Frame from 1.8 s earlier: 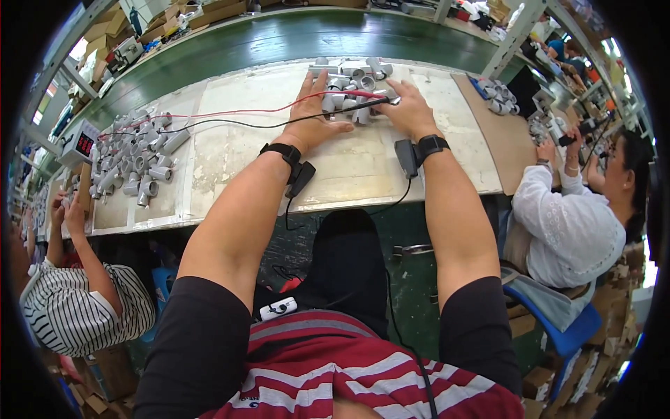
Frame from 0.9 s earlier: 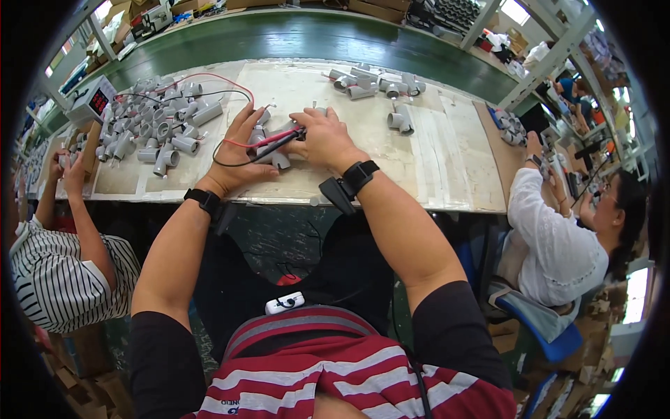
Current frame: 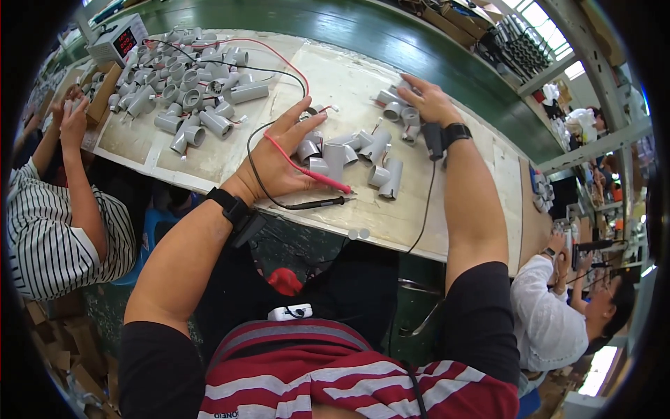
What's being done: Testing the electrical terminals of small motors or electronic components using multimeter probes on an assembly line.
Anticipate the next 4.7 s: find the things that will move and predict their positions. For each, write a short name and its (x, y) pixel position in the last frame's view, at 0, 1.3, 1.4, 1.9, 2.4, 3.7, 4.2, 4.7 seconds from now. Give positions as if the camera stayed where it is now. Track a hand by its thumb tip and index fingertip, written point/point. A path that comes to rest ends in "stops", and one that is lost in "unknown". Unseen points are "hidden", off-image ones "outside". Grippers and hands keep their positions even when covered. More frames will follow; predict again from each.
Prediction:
red and black test probes: (327, 192) (327, 192) (328, 190) (350, 145) (357, 160) (366, 182) (372, 173) (372, 174)
grey T-shaped motor housing: hidden hidden hidden hidden (305, 150) (298, 152) (264, 176) (256, 168)
small bunch of grey motor housings: (401, 108) (376, 122) (376, 122) hidden hidden hidden hidden hidden
left hand: (327, 187)/(326, 117) (330, 178)/(326, 116) (331, 178)/(326, 114) (329, 175)/(325, 110) (289, 131)/(255, 72) (288, 142)/(282, 127) (262, 165)/(267, 157) (271, 170)/(266, 149)
right hand: (400, 89)/(405, 77) (340, 188)/(352, 151) (326, 208)/(334, 176) (335, 149)/(345, 141) (336, 168)/(347, 165) (338, 186)/(346, 190) (343, 177)/(354, 181) (343, 173)/(349, 178)

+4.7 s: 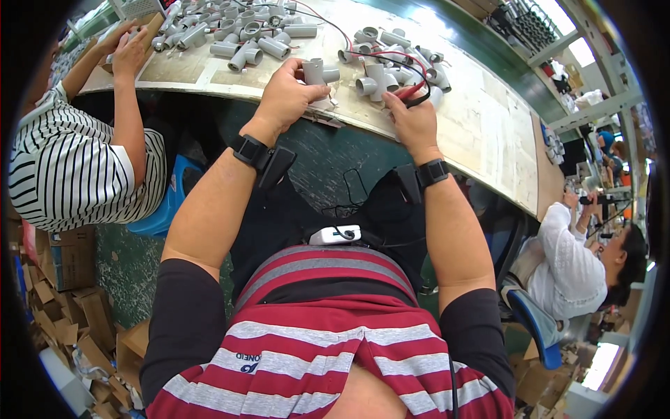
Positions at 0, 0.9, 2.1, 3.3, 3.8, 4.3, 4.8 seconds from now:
red and black test probes: (410, 96) (382, 94) (386, 91) (371, 86) (375, 86) (370, 86) (367, 86)
grey T-shaped motor housing: (319, 73) (313, 86) stops
left hand: (326, 83)/(320, 70) (323, 95)/(308, 86) stops
right hand: (387, 93)/(390, 100) (354, 94)/(359, 98) (357, 97)/(359, 102) (347, 89)/(351, 91) (349, 83)/(350, 85) (344, 84)/(346, 88) (342, 85)/(344, 88)

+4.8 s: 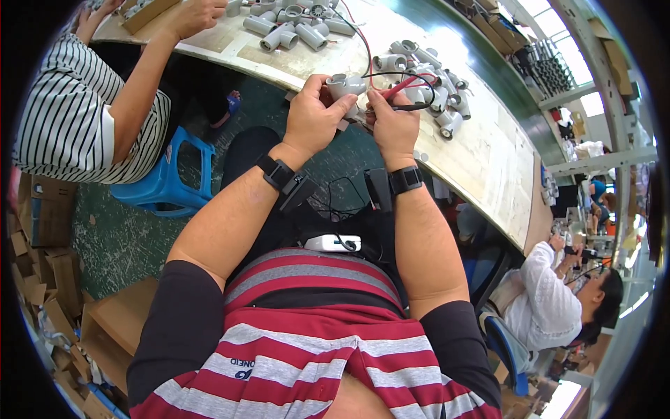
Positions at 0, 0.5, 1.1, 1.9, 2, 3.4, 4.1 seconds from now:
red and black test probes: (396, 97) (391, 97) (393, 93) (472, 90) (472, 93) (404, 94) (397, 88)
grey T-shaped motor housing: (344, 86) (342, 88) (345, 84) (229, 26) (231, 25) hidden hidden
grey T-shaped motor housing: hidden hidden hidden (407, 95) (407, 95) (363, 123) (363, 118)
left hand: (353, 98)/(340, 85) (349, 97)/(336, 85) (354, 98)/(339, 80) (236, 12)/(219, 19) (239, 13)/(220, 18) (372, 106)/(359, 111) (371, 100)/(358, 105)
right hand: (372, 90)/(372, 94) (369, 92)/(368, 97) (369, 91)/(367, 98) (453, 75)/(448, 80) (452, 79)/(448, 83) (385, 91)/(382, 95) (376, 87)/(374, 93)

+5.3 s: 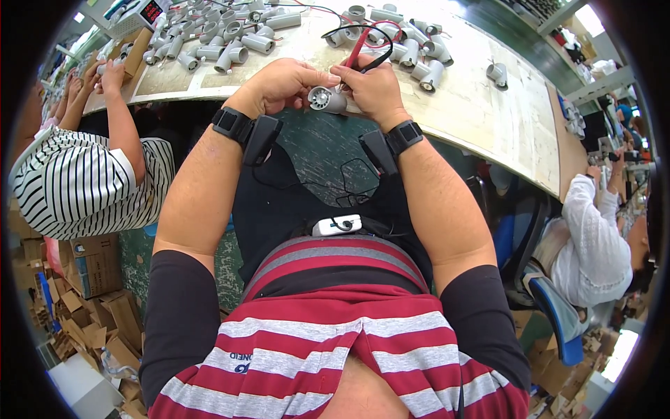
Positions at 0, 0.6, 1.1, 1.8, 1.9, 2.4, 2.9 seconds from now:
red and black test probes: (357, 60) (352, 59) (348, 60) (353, 59) (353, 58) (370, 60) (397, 65)
grey T-shaped motor housing: (327, 100) (323, 97) (312, 91) (314, 90) (316, 88) (328, 87) (185, 44)
left hand: (333, 78)/(324, 87) (324, 72)/(328, 79) (312, 62)/(320, 74) (313, 60)/(318, 73) (315, 60)/(321, 72) (332, 68)/(332, 74) (190, 30)/(181, 45)
right hand: (333, 70)/(340, 72) (330, 72)/(338, 71) (327, 70)/(333, 69) (329, 71)/(335, 72) (329, 71)/(335, 72) (347, 68)/(351, 72) (372, 63)/(370, 66)

